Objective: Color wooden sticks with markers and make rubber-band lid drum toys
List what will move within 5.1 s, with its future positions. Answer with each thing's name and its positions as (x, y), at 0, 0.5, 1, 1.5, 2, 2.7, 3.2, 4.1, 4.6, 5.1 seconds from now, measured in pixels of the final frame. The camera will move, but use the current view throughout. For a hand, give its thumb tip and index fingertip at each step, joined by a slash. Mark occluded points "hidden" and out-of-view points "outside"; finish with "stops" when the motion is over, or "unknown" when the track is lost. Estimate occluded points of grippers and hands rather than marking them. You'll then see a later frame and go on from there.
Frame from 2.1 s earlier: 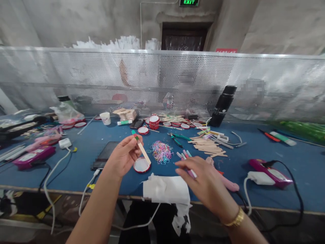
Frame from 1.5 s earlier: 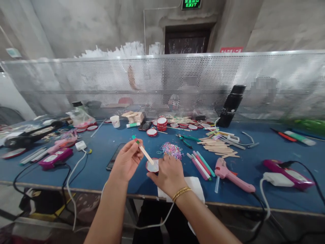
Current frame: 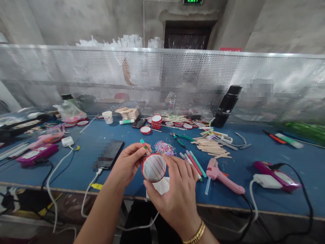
red lid drum with rubber bands: (154, 168) (153, 168) (153, 168) (153, 168) (153, 168) (152, 168) (153, 167) (153, 167) (154, 165) (158, 162)
left hand: (148, 149)/(147, 150) (147, 150)/(145, 152) (146, 149)/(145, 152) (147, 150)/(145, 152) (146, 150)/(145, 152) (145, 151)/(144, 152) (144, 152)/(143, 150) (143, 155)/(145, 142) (139, 153)/(144, 148) (140, 155)/(150, 150)
right hand: (148, 177)/(162, 158) (147, 177)/(161, 157) (147, 178)/(162, 157) (147, 177)/(161, 157) (146, 176)/(161, 157) (146, 176)/(161, 156) (146, 175)/(160, 156) (146, 176)/(161, 156) (146, 175)/(163, 155) (150, 170)/(166, 152)

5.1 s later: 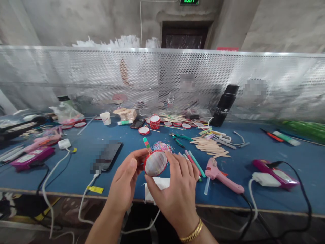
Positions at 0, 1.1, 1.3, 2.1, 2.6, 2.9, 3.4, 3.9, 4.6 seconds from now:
flat wooden stick with green and red tip: (148, 146) (150, 143) (151, 143) (154, 143) (155, 143) (153, 147) (153, 147) (153, 146) (138, 149)
red lid drum with rubber bands: (155, 163) (155, 163) (155, 164) (157, 164) (157, 165) (155, 169) (156, 170) (155, 167) (135, 162)
left hand: (137, 157)/(148, 151) (144, 158)/(147, 156) (145, 157)/(149, 155) (145, 159)/(150, 158) (147, 158)/(153, 159) (144, 152)/(153, 155) (146, 154)/(154, 155) (146, 163)/(147, 161) (134, 159)/(129, 160)
right hand: (148, 172)/(164, 153) (151, 174)/(165, 152) (151, 175)/(165, 153) (153, 174)/(167, 155) (153, 175)/(167, 157) (151, 180)/(165, 161) (152, 180)/(165, 161) (150, 176)/(164, 159) (175, 187)/(183, 166)

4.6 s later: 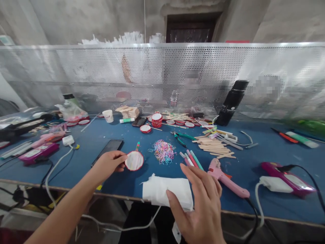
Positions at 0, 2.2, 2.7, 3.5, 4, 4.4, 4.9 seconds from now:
red lid drum with rubber bands: (134, 161) (141, 160) stops
green-handled cutting pliers: (181, 137) (181, 137) (181, 137) (192, 127) (200, 213) (186, 210) (185, 206)
thin wooden stick: hidden hidden hidden (139, 143) (163, 165) (174, 172) (175, 176)
right hand: (171, 189)/(181, 167) (242, 169)/(239, 159) (185, 135)/(187, 130) (186, 126)/(185, 125) (207, 238)/(187, 215) outside/(178, 219) (186, 240)/(183, 207)

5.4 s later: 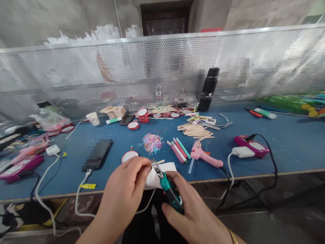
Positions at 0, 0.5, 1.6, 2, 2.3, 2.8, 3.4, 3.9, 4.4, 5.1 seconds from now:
green-handled cutting pliers: (167, 184) (167, 183) (165, 182) (165, 181) (163, 179) (166, 129) stops
thin wooden stick: (158, 163) (159, 161) (156, 160) (156, 160) (154, 159) (140, 152) (146, 157) hidden hidden (142, 124)
left hand: (148, 166)/(150, 169) (146, 165)/(151, 164) (143, 163)/(148, 166) (144, 162)/(148, 168) (143, 160)/(147, 165) (133, 155)/(135, 158) (137, 160)/(140, 163) (141, 192)/(147, 203) (134, 171)/(136, 180) (139, 126)/(143, 125)
right hand: (168, 202)/(161, 178) (168, 197)/(162, 181) (168, 196)/(161, 171) (168, 194)/(161, 173) (165, 194)/(158, 170) (162, 139)/(165, 126) (149, 140)/(151, 138) (154, 200)/(163, 203) (171, 206)/(174, 216) (176, 177)/(166, 183)

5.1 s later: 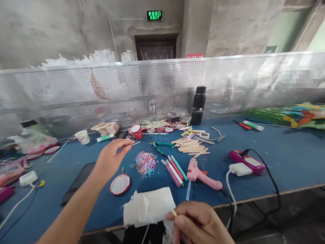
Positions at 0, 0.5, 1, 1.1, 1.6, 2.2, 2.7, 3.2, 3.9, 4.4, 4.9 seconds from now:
pink hot glue gun: (199, 175) (199, 175) (199, 175) (199, 175) (199, 175) (199, 175) (198, 173) (199, 171) (203, 226) (193, 231) (191, 231)
short wooden stick piece: (174, 213) (149, 198) (145, 203) (145, 202) (147, 214) (149, 226) (146, 214) (142, 203) (142, 203) (138, 206) (138, 207)
left hand: (132, 147)/(135, 146) (145, 203)/(148, 188) (146, 206)/(147, 194) (145, 205)/(147, 193) (144, 218)/(146, 207) (146, 231)/(148, 219) (143, 218)/(145, 209) (143, 209)/(141, 198) (143, 211)/(143, 200) (138, 213)/(141, 203) (140, 215)/(141, 203)
right hand: (172, 216)/(161, 223) (151, 201)/(148, 218) (148, 204)/(155, 231) (147, 204)/(152, 228) (146, 217)/(148, 241) (147, 230)/outside (199, 183)/(197, 169) (206, 177)/(206, 172) (220, 240)/(185, 239) (209, 239)/outside (206, 242)/outside

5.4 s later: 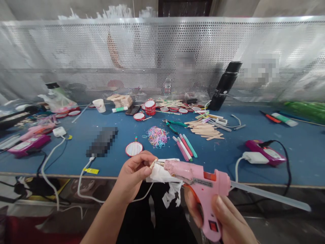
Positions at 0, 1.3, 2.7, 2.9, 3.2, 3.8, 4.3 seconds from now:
pink hot glue gun: (201, 184) (200, 187) (201, 185) (216, 179) (238, 152) (215, 152) (211, 153)
short wooden stick piece: (153, 164) (153, 162) (151, 163) (149, 162) (139, 158) (129, 156) (91, 145)
left hand: (153, 169)/(154, 161) (153, 167)/(154, 160) (152, 167)/(153, 160) (151, 167)/(150, 159) (139, 162)/(141, 155) (126, 160)/(132, 153) (90, 150)/(101, 142)
right hand: (212, 196)/(192, 215) (212, 201)/(192, 219) (212, 194)/(180, 192) (229, 193)/(192, 183) (230, 162)/(222, 155) (222, 157)/(221, 150) (198, 155)/(206, 148)

